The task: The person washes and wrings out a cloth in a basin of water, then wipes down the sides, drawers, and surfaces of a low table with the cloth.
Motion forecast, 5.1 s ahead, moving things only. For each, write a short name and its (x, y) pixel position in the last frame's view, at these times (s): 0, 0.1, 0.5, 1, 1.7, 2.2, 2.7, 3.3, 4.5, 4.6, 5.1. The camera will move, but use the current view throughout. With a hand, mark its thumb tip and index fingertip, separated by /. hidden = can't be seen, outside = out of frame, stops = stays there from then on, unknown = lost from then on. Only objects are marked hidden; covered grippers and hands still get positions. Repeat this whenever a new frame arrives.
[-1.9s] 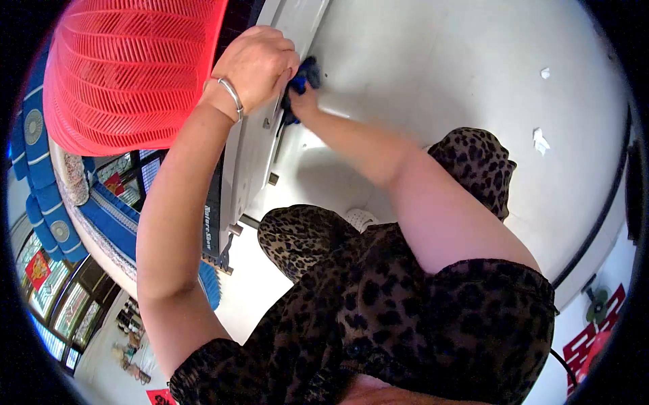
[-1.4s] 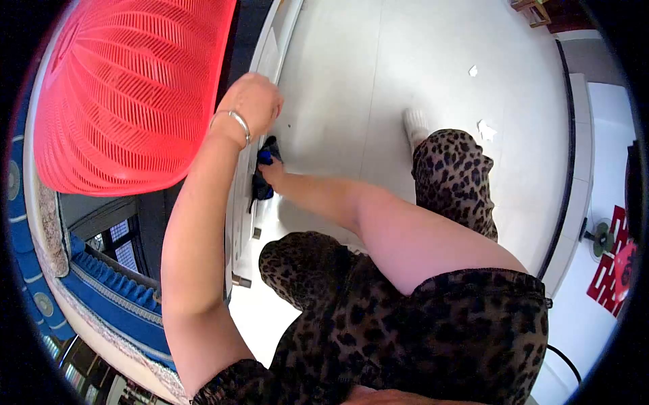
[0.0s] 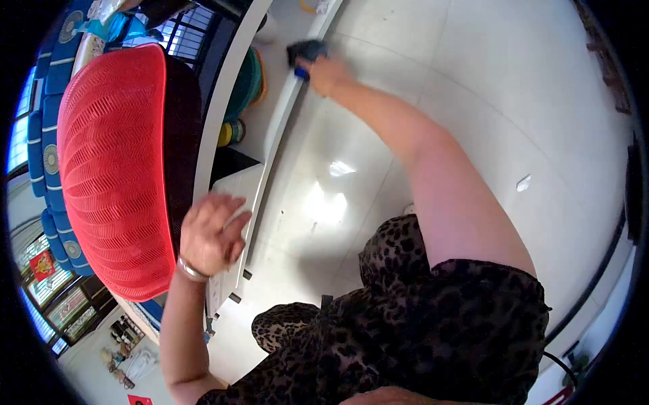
blue and grey cloth: (305, 56) (289, 97) (295, 34) (287, 56) (289, 68) (279, 114) (331, 48) (320, 30) (285, 55) (285, 55) (277, 53)
left hand: (234, 236)/(244, 216) (237, 189)/(251, 166) (236, 136)/(249, 121) (238, 141)/(247, 129) (240, 146)/(247, 135) (240, 147)/(246, 134) (245, 142)/(251, 133) stops
right hand: (315, 75)/(299, 64) (302, 111)/(284, 104) (300, 48)/(301, 51) (291, 69)/(293, 73) (300, 87)/(288, 75) (286, 140)/(274, 114) (324, 56)/(334, 42) (313, 49)/(315, 34) (245, 39)/(245, 23) (245, 43)/(245, 27) (284, 73)/(280, 59)

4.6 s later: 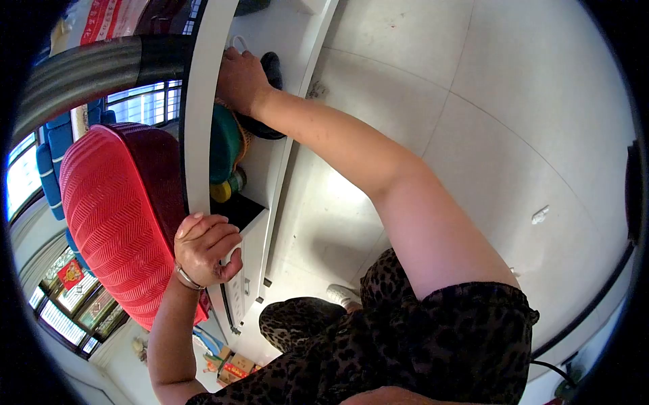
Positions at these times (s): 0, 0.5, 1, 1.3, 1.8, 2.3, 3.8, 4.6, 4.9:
blue and grey cloth: (268, 99) (262, 88) (278, 31) (287, 34) (283, 109) (279, 106) (291, 129) (290, 142) (303, 100)
left hand: (234, 247)/(237, 241) (234, 248)/(236, 240) (233, 249)/(236, 241) (233, 250)/(236, 242) (235, 250)/(236, 240) (233, 247)/(236, 234) (244, 241)/(246, 223) (241, 246)/(240, 225) (241, 242)/(235, 224)
right hand: (216, 91)/(211, 70) (274, 110)/(267, 94) (285, 45)/(279, 30) (296, 47)/(291, 32) (295, 119)/(290, 107) (293, 118)/(281, 106) (282, 139)/(293, 131) (277, 149)/(281, 136) (267, 118)/(270, 109)

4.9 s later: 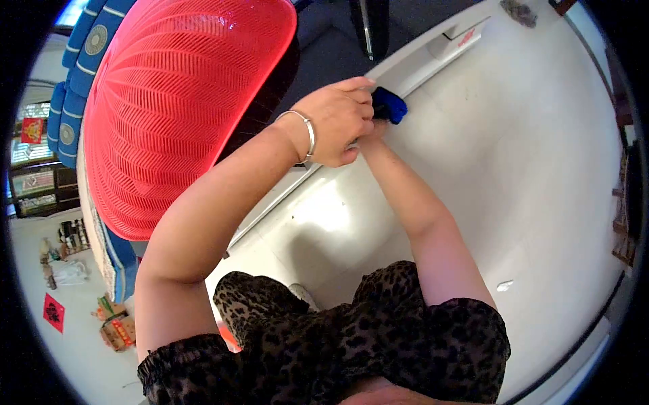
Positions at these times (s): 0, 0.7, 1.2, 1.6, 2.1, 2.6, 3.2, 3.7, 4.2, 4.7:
blue and grey cloth: (387, 105) (440, 42) (489, 19) (469, 33) (449, 45) (452, 38) (495, 17) (485, 21) (485, 28) (491, 31)
left hand: (354, 150)/(360, 132) (358, 155)/(364, 132) (371, 148)/(366, 132) (367, 153)/(359, 134) (361, 157)/(359, 136) (365, 157)/(367, 135) (392, 152)/(398, 135) (492, 17)/(513, 11) (489, 25)/(509, 21) (494, 21)/(512, 21)
right hand: (354, 99)/(356, 96) (418, 39)/(424, 41) (477, 13)/(480, 21) (457, 29)/(459, 36) (423, 42)/(430, 47) (419, 41)/(432, 47) (492, 10)/(475, 15) (475, 17)/(475, 19) (475, 25)/(477, 25) (483, 26)/(477, 31)

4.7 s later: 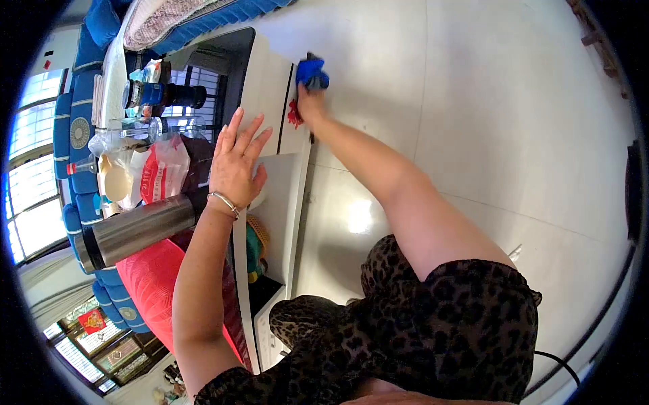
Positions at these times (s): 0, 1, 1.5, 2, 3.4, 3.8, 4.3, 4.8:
blue and grey cloth: (311, 74) (308, 111) (326, 99) (321, 116) (305, 163) (294, 164) (287, 178) (280, 200)
right hand: (296, 86)/(301, 89) (298, 119)/(303, 106) (314, 103)/(323, 101) (311, 119)/(317, 117) (287, 169)/(278, 161) (291, 171)/(287, 162) (294, 180)/(288, 169) (285, 206)/(283, 201)

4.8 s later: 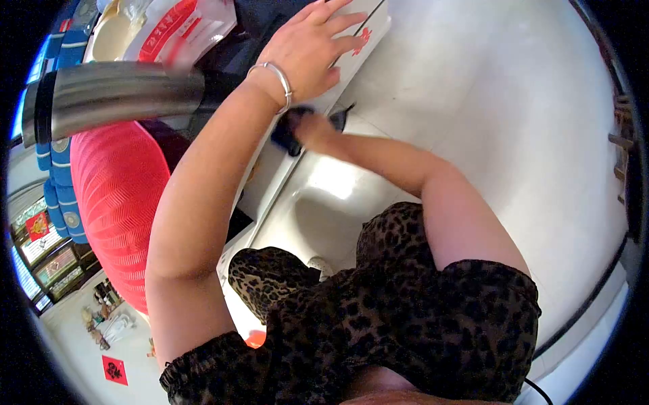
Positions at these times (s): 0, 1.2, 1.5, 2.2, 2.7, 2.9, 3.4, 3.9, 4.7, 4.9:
blue and grey cloth: (295, 128) (401, 60) (371, 9) outside outside outside (364, 17) (366, 17) outside outside
left hand: (337, 63)/(363, 39) (325, 50)/(338, 41) (323, 58)/(327, 54) (326, 55)/(329, 56) (341, 4)/outside outside outside outside outside outside
right hand: (299, 136)/(297, 130) (398, 50)/(393, 58) outside outside outside outside (367, 23)/(370, 22) (372, 20)/(369, 22) outside outside

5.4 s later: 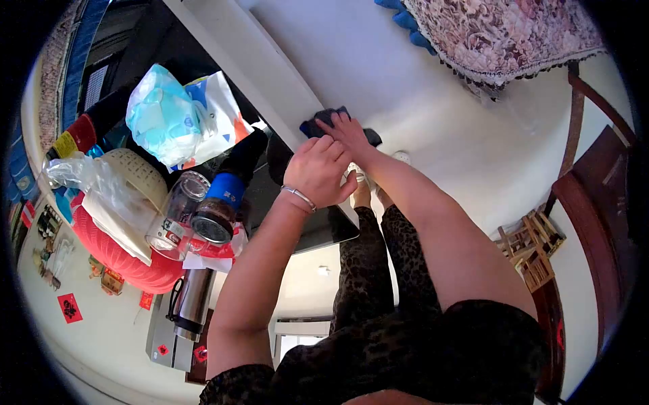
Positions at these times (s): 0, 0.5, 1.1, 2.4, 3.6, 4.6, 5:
blue and grey cloth: (328, 124) (306, 91) (306, 94) (269, 62) (227, 12) (314, 121) (242, 38)
right hand: (334, 133)/(318, 120) (312, 93)/(295, 81) (310, 95)/(293, 83) (265, 87)/(251, 79) (222, 19)/(214, 16) (313, 119)/(301, 108) (246, 56)/(234, 49)

